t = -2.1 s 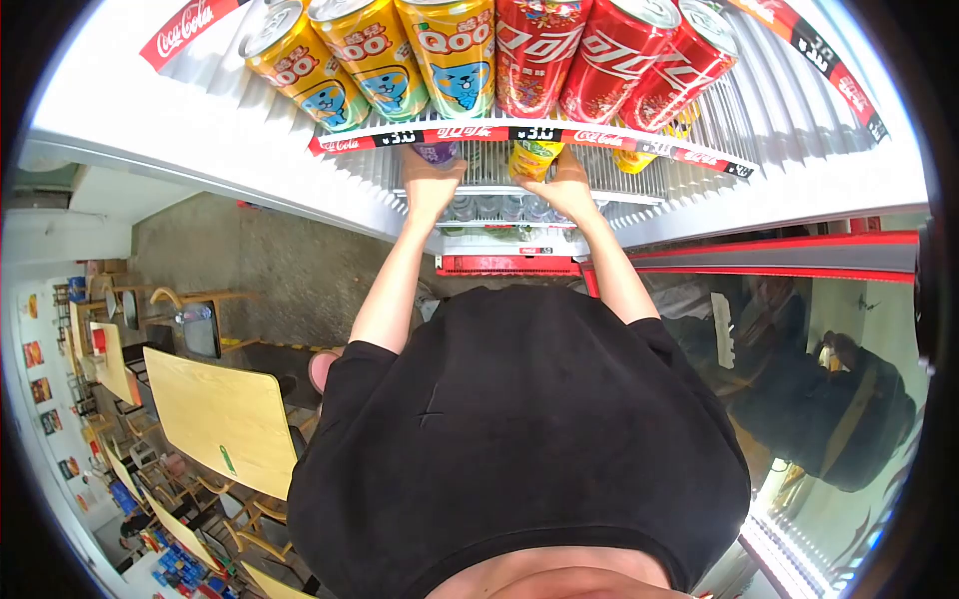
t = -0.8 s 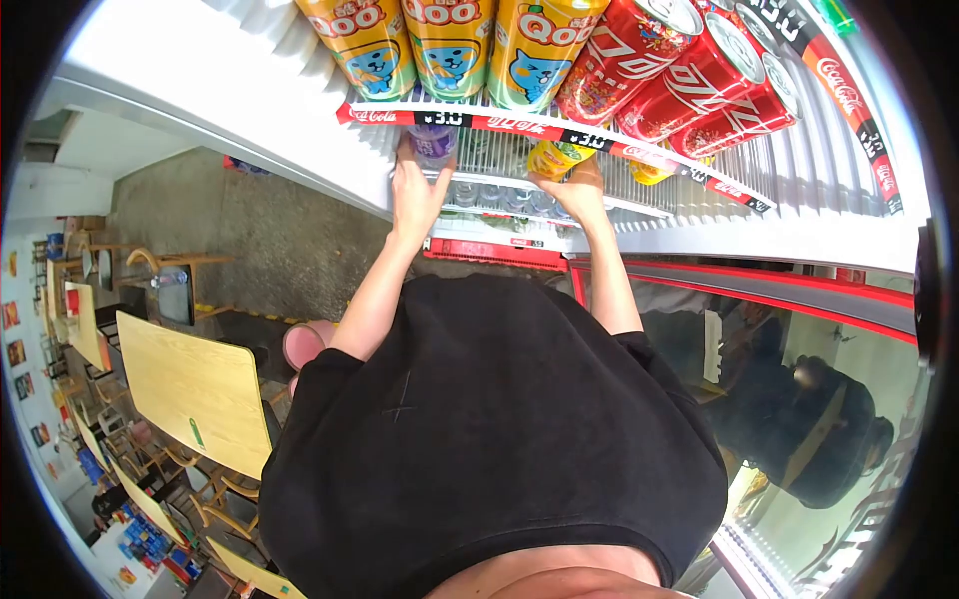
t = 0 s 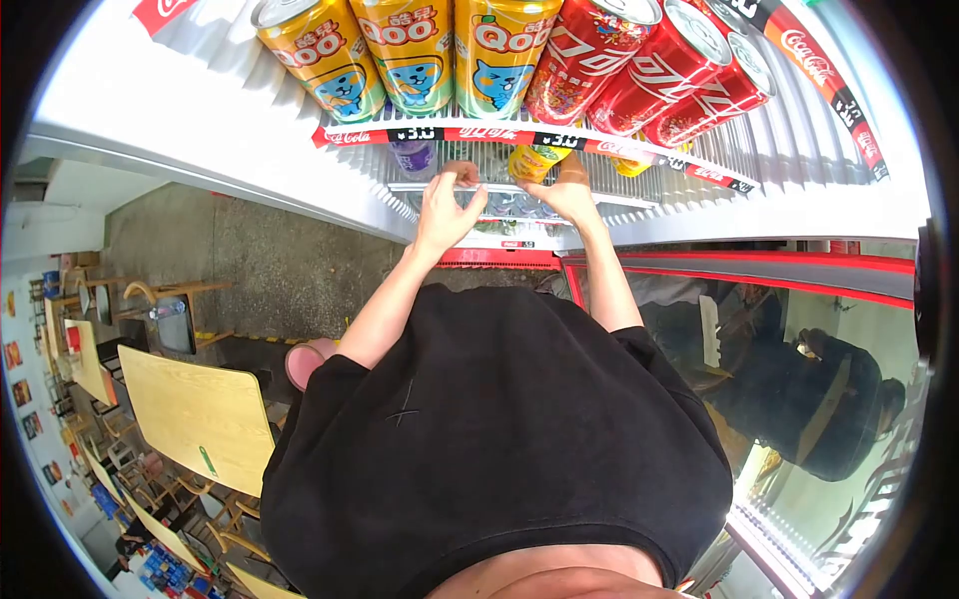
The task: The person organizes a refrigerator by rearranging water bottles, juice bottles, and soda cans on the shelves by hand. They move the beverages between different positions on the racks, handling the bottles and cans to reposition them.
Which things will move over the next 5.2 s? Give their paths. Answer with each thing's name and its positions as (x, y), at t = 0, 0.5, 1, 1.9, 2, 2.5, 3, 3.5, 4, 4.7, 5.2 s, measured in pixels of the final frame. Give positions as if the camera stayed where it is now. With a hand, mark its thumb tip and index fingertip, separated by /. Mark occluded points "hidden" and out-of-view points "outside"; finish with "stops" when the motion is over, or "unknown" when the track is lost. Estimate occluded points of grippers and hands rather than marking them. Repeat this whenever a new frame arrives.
yellow juice bottle: (538, 159) (499, 152) (494, 151) stops
left hand: (483, 189)/(472, 170) (515, 174)/(500, 138) stops
right hand: (521, 185)/(546, 142) (504, 185)/(515, 143) (520, 163)/(527, 146) (536, 131)/(545, 115) (543, 128)/(547, 112) (560, 133)/(576, 120) (558, 153)/(587, 132) stops

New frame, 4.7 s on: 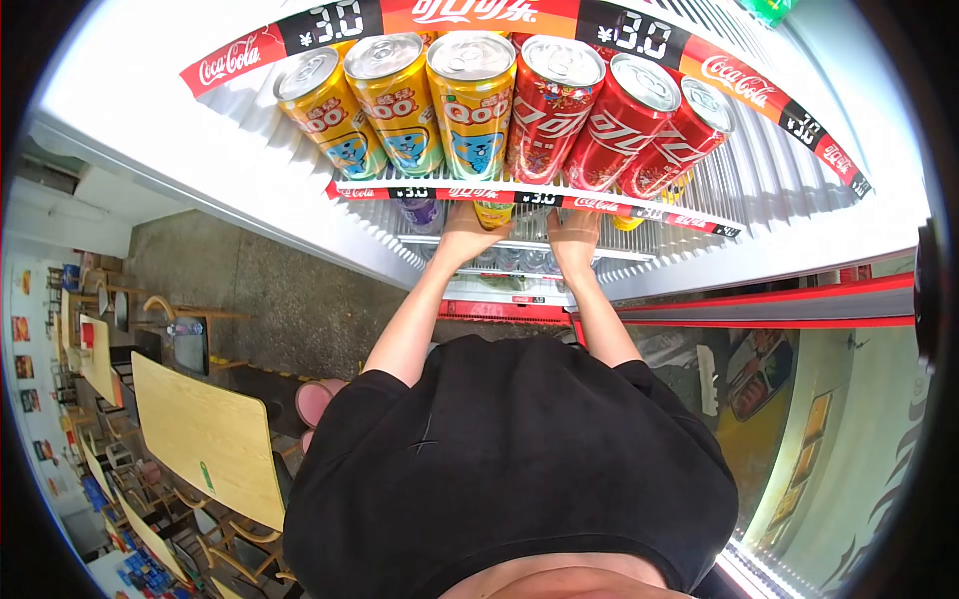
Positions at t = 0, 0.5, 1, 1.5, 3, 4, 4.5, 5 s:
left hand: (509, 225)/(495, 197) (511, 226)/(495, 196) (512, 229)/(496, 198) (510, 232)/(494, 197) (500, 217)/(473, 184) (498, 209)/(466, 181) stops
right hand: (554, 211)/(586, 185) (555, 210)/(584, 184) (556, 209)/(585, 185) (555, 209)/(590, 189) (521, 203)/(545, 184) (499, 194)/(521, 172) (506, 222)/(543, 194) (508, 226)/(546, 201)

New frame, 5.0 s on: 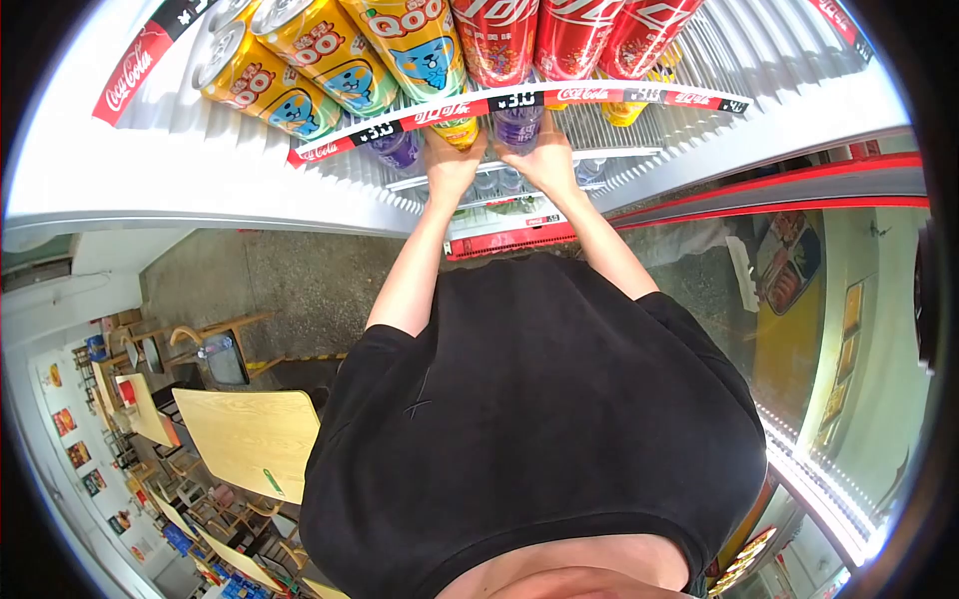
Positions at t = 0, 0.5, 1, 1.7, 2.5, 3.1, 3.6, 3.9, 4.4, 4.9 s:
yellow juice bottle: (556, 103) (556, 103) (556, 103) (568, 97) (569, 124) stops
left hand: (488, 130)/(437, 108) (488, 140)/(439, 115) (486, 141)/(444, 124) (483, 140)/(445, 125) (485, 138)/(452, 126) (488, 140)/(451, 124) (487, 140)/(451, 127) (487, 139)/(452, 124) (484, 141)/(456, 123) (487, 137)/(449, 117)
right hand: (496, 146)/(531, 111) (501, 153)/(535, 112) (550, 144)/(568, 113) (538, 92)/(557, 76) (548, 141)/(579, 111) (606, 136)/(632, 132) (625, 121)/(658, 100) (605, 109)/(641, 99) (605, 111)/(639, 97) (604, 121)/(642, 106)

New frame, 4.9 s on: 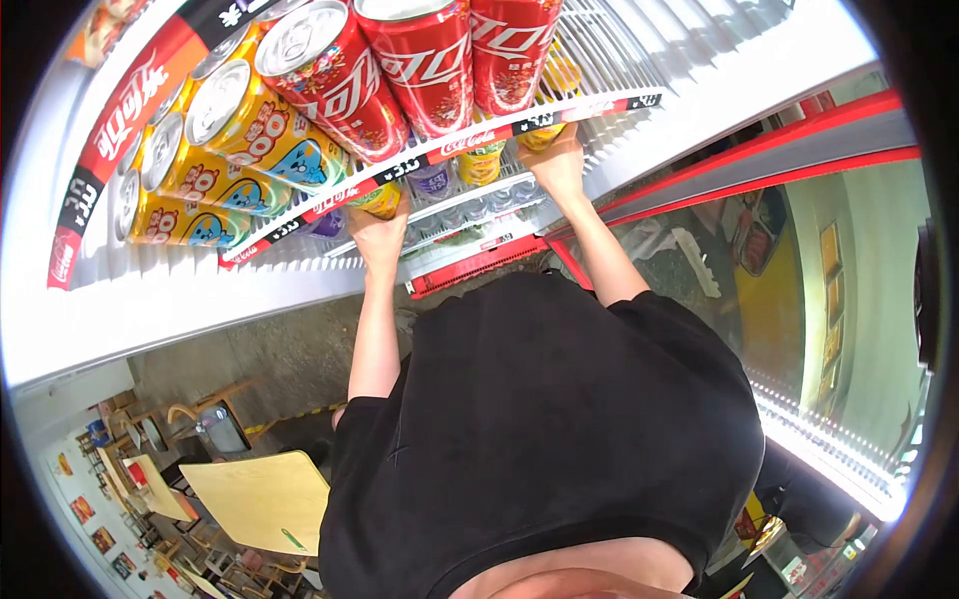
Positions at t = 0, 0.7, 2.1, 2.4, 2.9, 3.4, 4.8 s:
yellow juice bottle: (376, 199) (377, 198) hidden hidden (363, 216) stops
yellow juice bottle: (542, 129) (544, 134) (527, 150) stops
red Coca-Cola can: (512, 51) (512, 51) (512, 51) (526, 46) (518, 43) (527, 39) (568, 4)
left hand: (404, 190)/(364, 179) (406, 198)/(359, 187) (388, 269)/(365, 242) (317, 174)/(265, 58) (397, 29)/outside outside outside
right hand: (521, 143)/(558, 117) (515, 154)/(545, 129) (597, 116)/(602, 85) (588, 29)/outside (494, 30)/outside (479, 41)/outside (518, 14)/outside

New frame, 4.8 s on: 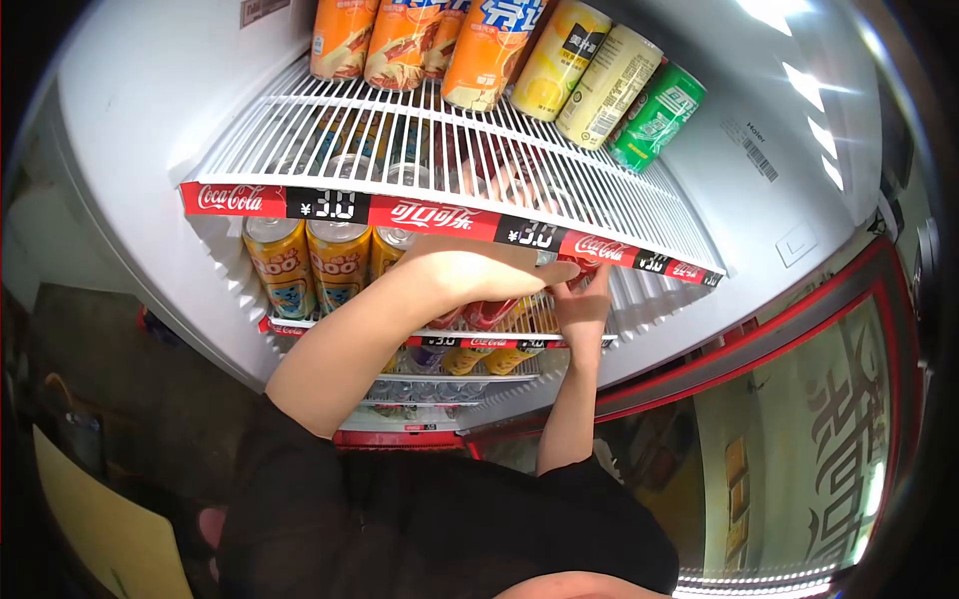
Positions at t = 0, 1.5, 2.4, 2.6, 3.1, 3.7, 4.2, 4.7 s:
red Coca-Cola can: (583, 271) (575, 272) (579, 271) (578, 271) (577, 274) (560, 283) stops
left hand: (575, 274)/(553, 205) (554, 267)/(559, 218) (560, 271)/(549, 235) (554, 268)/(538, 241) (551, 266)/(542, 230) (551, 281)/(538, 247) (536, 288)/(524, 230) (532, 281)/(510, 259)
right hand: (551, 267)/(590, 246) (531, 299)/(548, 266) (530, 324)/(559, 255) (530, 323)/(561, 256) (530, 324)/(556, 260) (531, 316)/(549, 270) (530, 321)/(542, 291) (530, 322)/(540, 294)

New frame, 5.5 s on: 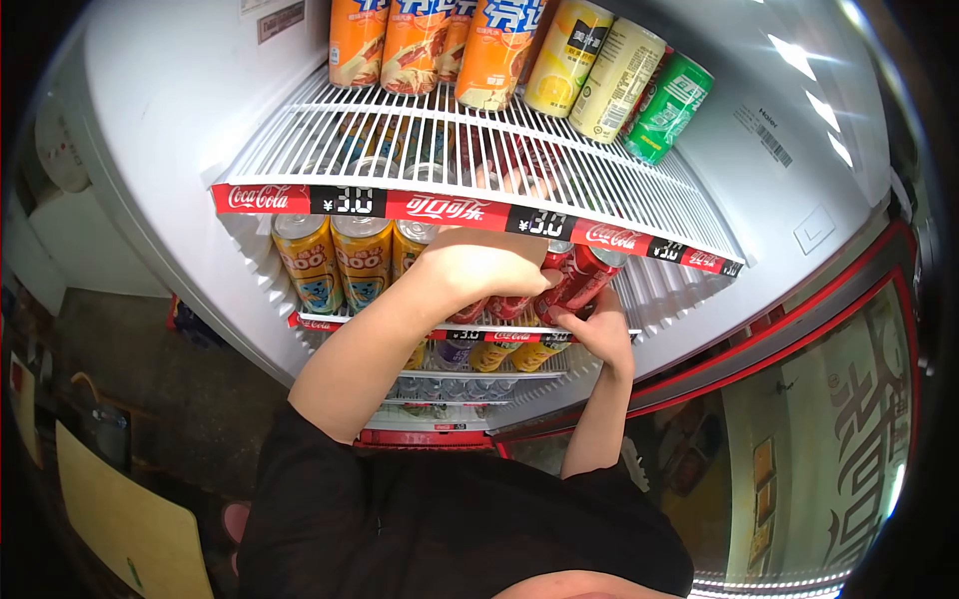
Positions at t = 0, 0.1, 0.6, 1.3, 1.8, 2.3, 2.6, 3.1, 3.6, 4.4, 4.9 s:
left hand: (556, 285)/(537, 238) (552, 278)/(539, 228) (550, 274)/(530, 256) (559, 282)/(529, 247) (568, 254)/(535, 217) (564, 288)/(514, 269) (555, 289)/(518, 260) (565, 295)/(518, 263) (550, 274)/(535, 217) (535, 232)/(521, 201) (515, 232)/(511, 192)
right hand: (553, 317)/(563, 286) (553, 317)/(563, 285) (553, 316)/(564, 286) (551, 314)/(567, 282) (546, 307)/(588, 278) (558, 304)/(597, 290) stops

